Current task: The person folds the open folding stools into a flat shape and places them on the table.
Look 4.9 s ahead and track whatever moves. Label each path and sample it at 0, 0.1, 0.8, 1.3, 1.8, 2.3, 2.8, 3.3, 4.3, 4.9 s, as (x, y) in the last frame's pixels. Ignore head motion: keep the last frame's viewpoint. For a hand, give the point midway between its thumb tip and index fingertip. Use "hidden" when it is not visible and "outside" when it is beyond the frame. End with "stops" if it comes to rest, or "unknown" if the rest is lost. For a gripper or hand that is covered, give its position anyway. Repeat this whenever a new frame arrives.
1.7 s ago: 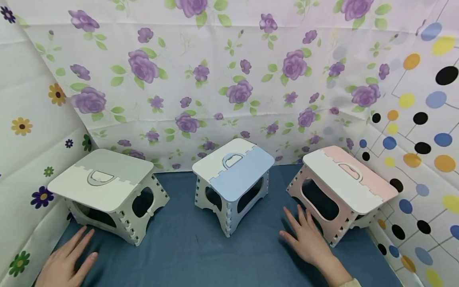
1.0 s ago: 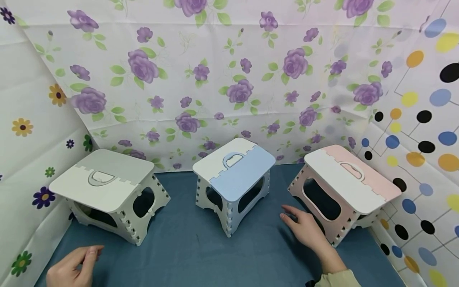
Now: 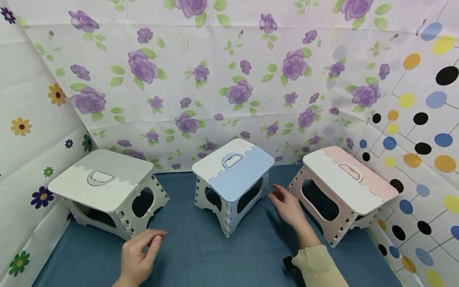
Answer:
blue and white folding stool: (232, 183) (232, 183) (232, 183) (232, 183) (233, 182) (233, 184) (234, 187) (233, 188) (233, 192) (232, 192)
left hand: (163, 231) (169, 229) (198, 221) (207, 217) (211, 214) (215, 213) (217, 213) (219, 215) (209, 215) (207, 216)
right hand: (267, 188) (267, 186) (263, 178) (260, 176) (260, 177) (261, 180) (262, 184) (262, 187) (259, 205) (259, 214)

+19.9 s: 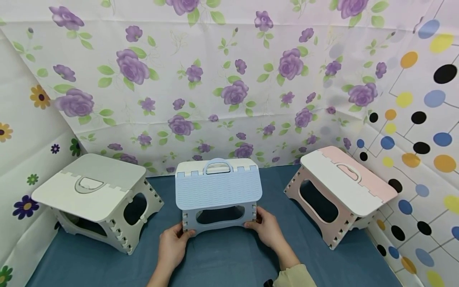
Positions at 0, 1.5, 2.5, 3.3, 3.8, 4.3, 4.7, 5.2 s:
left hand: (192, 223) (192, 226) (193, 226) (193, 227) (194, 227) (185, 217) stops

